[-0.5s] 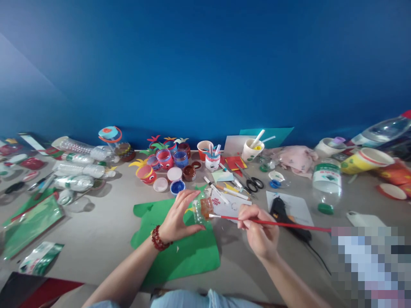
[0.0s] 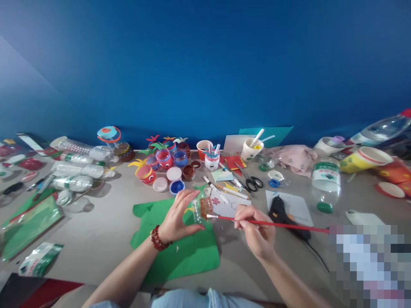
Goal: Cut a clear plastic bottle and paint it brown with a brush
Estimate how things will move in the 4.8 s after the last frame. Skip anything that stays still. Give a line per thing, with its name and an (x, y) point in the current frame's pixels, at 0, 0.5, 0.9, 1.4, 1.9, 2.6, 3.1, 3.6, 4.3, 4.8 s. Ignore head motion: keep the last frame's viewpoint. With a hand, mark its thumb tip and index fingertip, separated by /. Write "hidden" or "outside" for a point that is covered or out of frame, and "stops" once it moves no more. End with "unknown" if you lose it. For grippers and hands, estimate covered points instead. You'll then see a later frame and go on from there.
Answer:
cut clear plastic bottle piece: (203, 210) (203, 209) (203, 209) (203, 209) (203, 209) (203, 209) (203, 209) (205, 212) (210, 225) (211, 235)
long red paintbrush: (265, 223) (265, 224) (266, 225) (265, 224) (266, 224) (280, 219) (287, 217) (257, 226) (228, 228) (239, 239)
left hand: (205, 229)/(199, 193) (205, 229)/(199, 193) (205, 230)/(199, 193) (205, 229)/(199, 193) (205, 229)/(199, 192) (204, 229)/(198, 192) (204, 228)/(198, 192) (205, 231)/(199, 195) (209, 248)/(199, 203) (209, 267)/(203, 211)
right hand: (242, 219)/(240, 224) (242, 220)/(239, 224) (241, 221)/(240, 226) (241, 221)/(239, 226) (242, 220)/(240, 225) (249, 216)/(248, 220) (259, 211)/(256, 213) (239, 211)/(231, 198) (214, 245)/(213, 204) (217, 256)/(218, 209)

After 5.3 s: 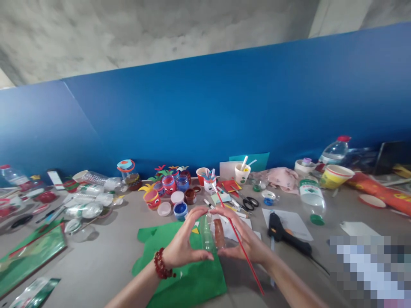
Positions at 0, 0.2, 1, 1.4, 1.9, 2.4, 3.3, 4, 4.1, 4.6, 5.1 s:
cut clear plastic bottle piece: (213, 234) (213, 235) (203, 221) stops
long red paintbrush: (238, 240) (241, 240) (264, 229) (257, 213) (252, 216) (253, 219) (255, 219) (255, 219) (256, 225) stops
left hand: (212, 264)/(205, 211) (214, 266)/(203, 210) (206, 238)/(195, 205) (204, 236)/(193, 204) (205, 238)/(195, 204) (206, 239)/(196, 205) stops
right hand: (220, 254)/(216, 211) (221, 255)/(217, 212) (248, 221)/(238, 201) (246, 211)/(239, 208) (240, 217)/(234, 217) (238, 218)/(232, 219) (237, 218)/(232, 219) (241, 219)/(236, 219) (236, 222)/(231, 224) (232, 224)/(225, 227) (234, 223)/(228, 225)

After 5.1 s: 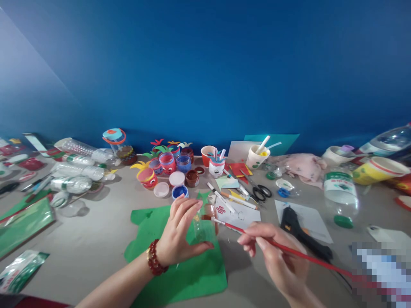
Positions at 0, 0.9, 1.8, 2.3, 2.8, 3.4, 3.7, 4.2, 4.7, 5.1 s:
long red paintbrush: (292, 252) (297, 247) (293, 251) (299, 241) (298, 240) (294, 250) (290, 254) (294, 244) (297, 242) (289, 252)
right hand: (256, 235)/(246, 237) (267, 234)/(260, 236) (261, 237)/(252, 241) (268, 233)/(262, 234) (265, 231)/(258, 233) (258, 235)/(251, 240) (253, 238)/(244, 242) (260, 234)/(253, 234) (261, 233)/(254, 235) (250, 239)/(244, 242)

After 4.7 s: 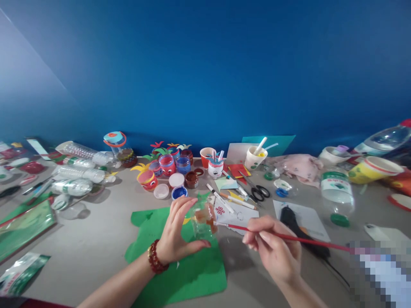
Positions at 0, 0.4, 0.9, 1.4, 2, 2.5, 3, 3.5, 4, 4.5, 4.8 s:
long red paintbrush: (292, 239) (284, 248) (291, 238) (292, 234) (286, 226) (283, 225) (289, 238) (295, 240) (292, 239) (286, 247) (287, 246)
right hand: (258, 231)/(251, 232) (248, 237)/(241, 240) (261, 230)/(255, 231) (262, 229)/(254, 229) (265, 222)/(258, 223) (262, 220)/(256, 221) (257, 229)/(251, 230) (260, 232)/(254, 234) (259, 231)/(253, 234) (251, 235)/(245, 237) (255, 236)/(248, 239)

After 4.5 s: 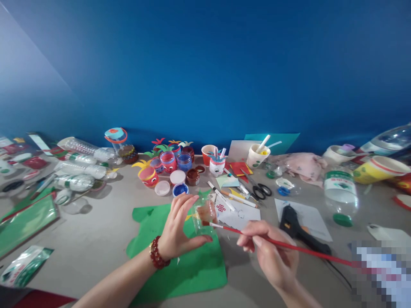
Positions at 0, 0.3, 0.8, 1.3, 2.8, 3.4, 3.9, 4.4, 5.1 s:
long red paintbrush: (289, 246) (290, 245) (294, 239) (290, 230) (291, 230) (289, 230) (286, 227) (292, 229) (289, 235)
right hand: (253, 234)/(246, 236) (257, 235)/(250, 237) (263, 232)/(255, 234) (265, 223)/(257, 224) (254, 222)/(250, 226) (252, 223)/(248, 228) (251, 220)/(248, 226) (253, 221)/(249, 227) (249, 226)/(244, 231)

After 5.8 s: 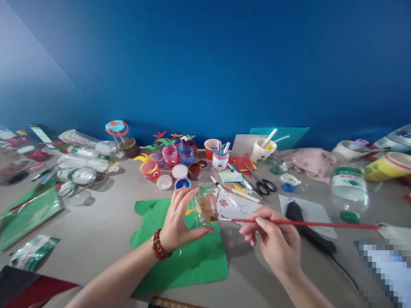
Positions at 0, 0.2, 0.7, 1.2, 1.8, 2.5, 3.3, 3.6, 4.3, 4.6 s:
long red paintbrush: (293, 222) (292, 218) (278, 212) (273, 210) (275, 207) (269, 210) (272, 207) (270, 212) (279, 218) (293, 213)
right hand: (257, 216)/(254, 221) (260, 214)/(257, 220) (258, 211)/(256, 216) (257, 208)/(255, 211) (258, 206)/(256, 208) (256, 208)/(254, 211) (260, 206)/(258, 208) (254, 211)/(252, 214) (252, 213)/(249, 218) (271, 207)/(268, 208)

